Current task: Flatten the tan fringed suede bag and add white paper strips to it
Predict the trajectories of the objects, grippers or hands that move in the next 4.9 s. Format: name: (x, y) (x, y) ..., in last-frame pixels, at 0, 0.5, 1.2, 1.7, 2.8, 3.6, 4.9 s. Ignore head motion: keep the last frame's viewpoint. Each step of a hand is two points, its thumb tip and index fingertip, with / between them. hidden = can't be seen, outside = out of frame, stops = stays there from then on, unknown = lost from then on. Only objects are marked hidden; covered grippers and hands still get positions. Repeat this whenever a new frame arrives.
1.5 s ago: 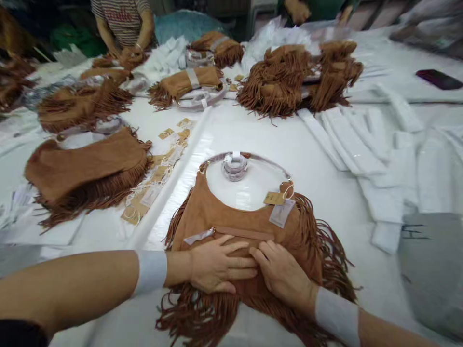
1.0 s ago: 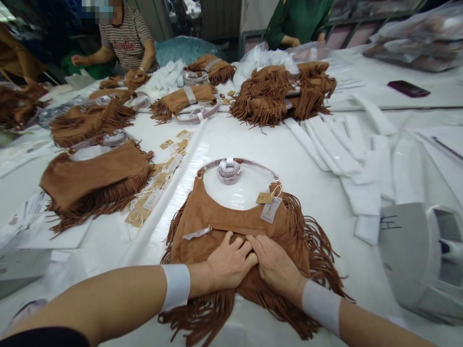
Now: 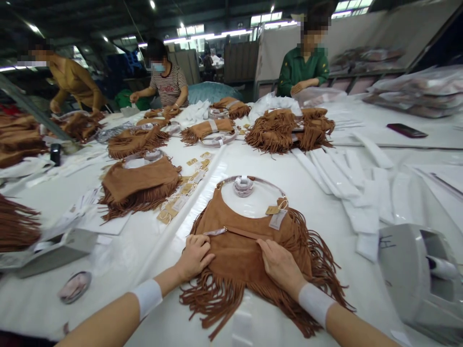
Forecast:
left hand: (212, 252)/(209, 251) outside/(254, 321) outside/(264, 328) (239, 255)/(232, 250) (251, 286)/(265, 257) (254, 270)/(265, 256) (254, 268)/(264, 255)
right hand: (267, 250)/(258, 242) (266, 251)/(257, 242) (267, 251)/(258, 244) (267, 253)/(258, 245) (266, 253)/(258, 242) (256, 305)/(253, 301) (239, 314)/(236, 321)

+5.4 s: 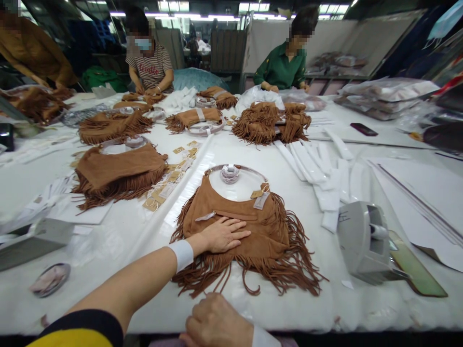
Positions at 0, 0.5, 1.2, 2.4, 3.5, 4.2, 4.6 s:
thin translucent white paper band: (237, 284) (237, 284) (237, 284) (237, 284) (236, 192) (238, 192) (237, 189)
right hand: (184, 336)/(198, 328) (253, 263)/(248, 262) (239, 281)/(224, 267) (250, 232)/(246, 232) (240, 195)/(240, 198) (242, 190)/(243, 188) (237, 233)/(235, 217)

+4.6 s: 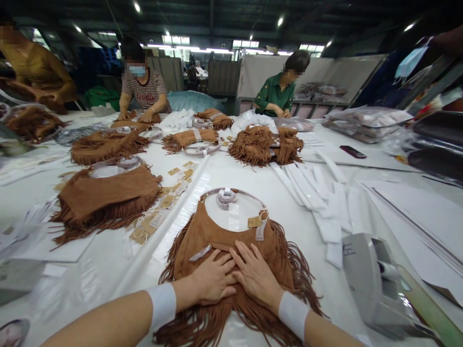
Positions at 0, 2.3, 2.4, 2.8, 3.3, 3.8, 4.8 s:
folded white paper padding strip: hidden (328, 204) (313, 213) (245, 256) (237, 273) stops
left hand: (238, 292)/(242, 276) (229, 288)/(243, 268) (231, 288)/(243, 269) (231, 293)/(235, 286) (239, 296)/(234, 285) (238, 293)/(230, 278) (235, 276)/(230, 274)
right hand: (234, 271)/(231, 251) (342, 197)/(344, 196) unknown

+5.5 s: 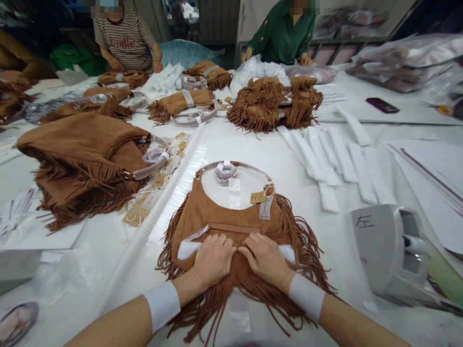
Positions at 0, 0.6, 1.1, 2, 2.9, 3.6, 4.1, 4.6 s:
thin translucent white paper band: (239, 313) (239, 313) (239, 313) (239, 313) (240, 194) (228, 194) (235, 237) (236, 238)
left hand: (232, 249)/(229, 251) (225, 269)/(240, 258) (234, 270)/(239, 262) (228, 262)/(232, 247) (230, 261)/(234, 253) (231, 262)/(234, 252) (227, 261)/(228, 256) (228, 265)/(239, 258)
right hand: (241, 248)/(246, 251) (244, 244)/(246, 250) (246, 242)/(244, 249) (232, 233)/(226, 221) (234, 188)/(236, 190) (229, 182)/(227, 181) (245, 264)/(230, 258) (245, 272)/(233, 269)

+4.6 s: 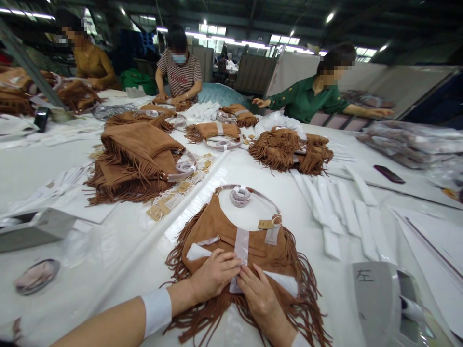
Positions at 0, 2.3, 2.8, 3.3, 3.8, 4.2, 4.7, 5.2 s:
tan fringed suede bag: (240, 253) hidden hidden (235, 261) (239, 263) (240, 265) (240, 264) (241, 258)
thin translucent white paper band: (241, 254) hidden hidden (240, 266) (240, 273) (241, 274) (241, 272) (242, 266)

